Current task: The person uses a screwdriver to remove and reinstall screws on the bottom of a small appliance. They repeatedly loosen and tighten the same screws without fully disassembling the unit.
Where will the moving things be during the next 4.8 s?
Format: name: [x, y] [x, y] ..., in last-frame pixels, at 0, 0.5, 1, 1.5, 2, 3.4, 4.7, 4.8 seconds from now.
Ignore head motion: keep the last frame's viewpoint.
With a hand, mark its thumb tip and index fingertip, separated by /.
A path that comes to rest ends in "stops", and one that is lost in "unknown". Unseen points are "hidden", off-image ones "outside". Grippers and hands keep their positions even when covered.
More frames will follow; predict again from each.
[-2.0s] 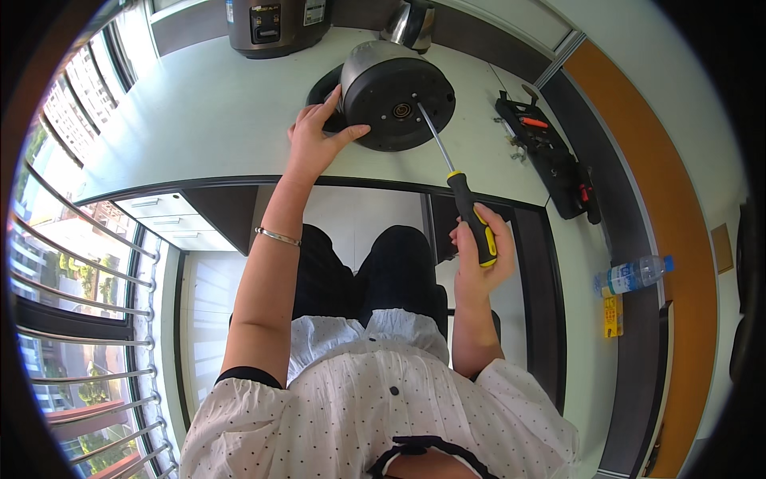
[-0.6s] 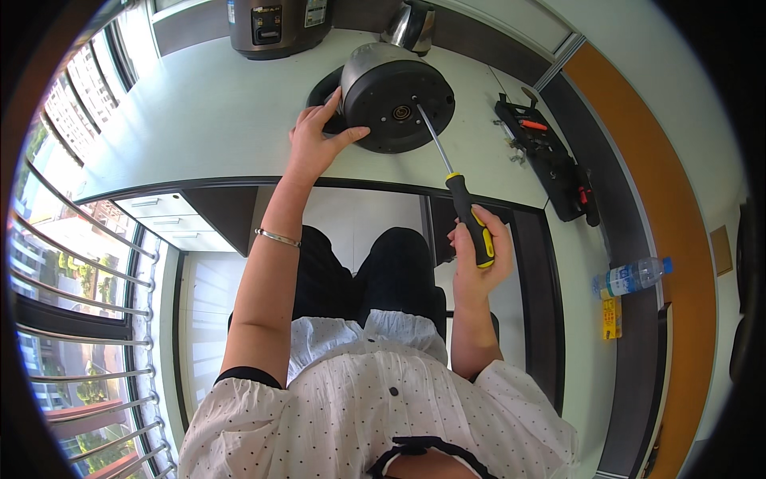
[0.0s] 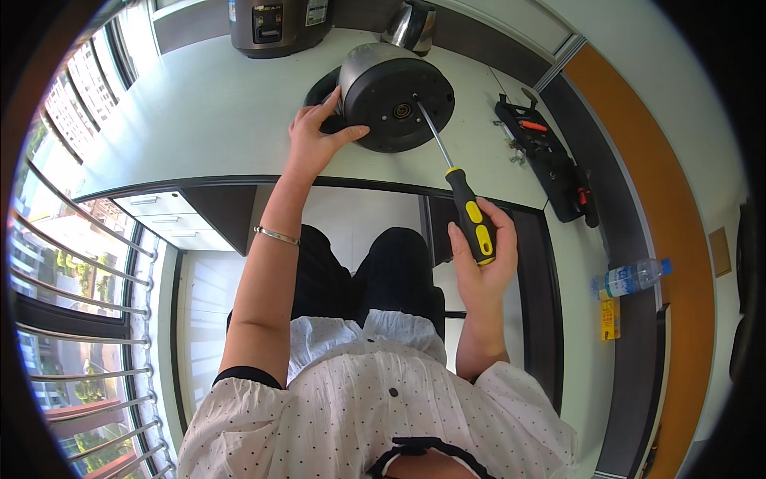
left hand: [365, 133]/[338, 92] [362, 133]/[338, 92] [365, 133]/[340, 94] [363, 136]/[339, 94] [361, 135]/[338, 94] [451, 152]/[452, 176] [376, 129]/[335, 106] [374, 128]/[336, 107]
right hand: [453, 230]/[479, 204] [449, 230]/[480, 195] [469, 215]/[480, 187] [460, 219]/[482, 194] [475, 217]/[478, 194] [451, 222]/[485, 198] [463, 224]/[484, 198] [463, 227]/[487, 198]

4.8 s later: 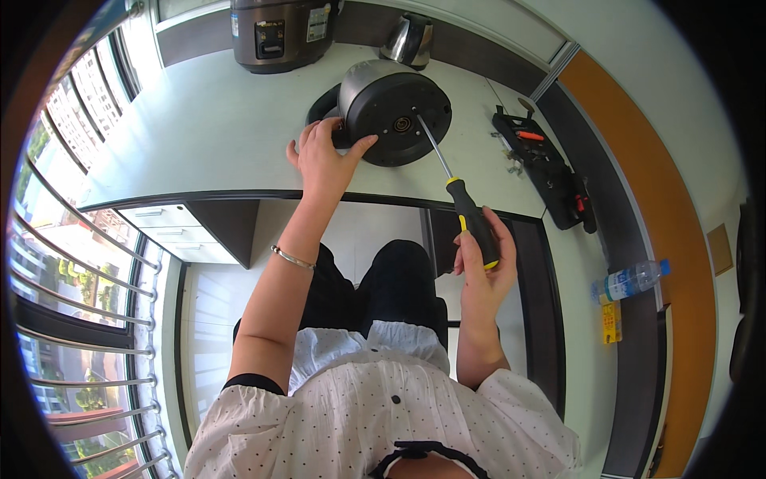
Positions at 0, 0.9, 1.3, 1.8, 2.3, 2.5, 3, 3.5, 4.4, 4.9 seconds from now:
left hand: [375, 143]/[338, 123] [374, 145]/[341, 122] [375, 146]/[342, 124] [367, 145]/[337, 116] [436, 149]/[434, 171] [440, 147]/[439, 164] [447, 149]/[450, 162] [388, 154]/[365, 131] [360, 145]/[331, 113] [456, 169]/[452, 187]
right hand: [462, 238]/[485, 209] [480, 232]/[491, 208] [454, 240]/[476, 212] [454, 240]/[462, 216] [459, 240]/[464, 212] [461, 241]/[466, 210] [490, 230]/[505, 206] [481, 231]/[503, 214] [464, 250]/[459, 237] [464, 256]/[451, 241]

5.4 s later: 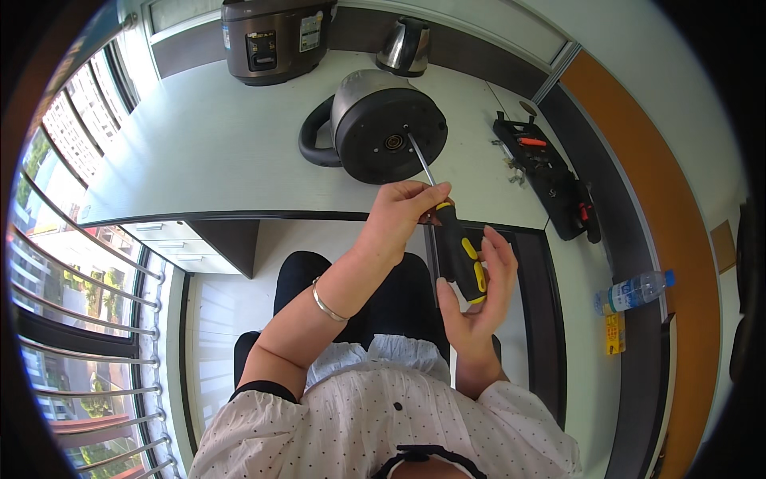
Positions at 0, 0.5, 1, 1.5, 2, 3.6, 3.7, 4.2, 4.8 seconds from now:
right hand: [447, 277]/[483, 241] [441, 272]/[480, 236] [436, 274]/[459, 249] [441, 275]/[449, 253] [442, 278]/[454, 247] stops

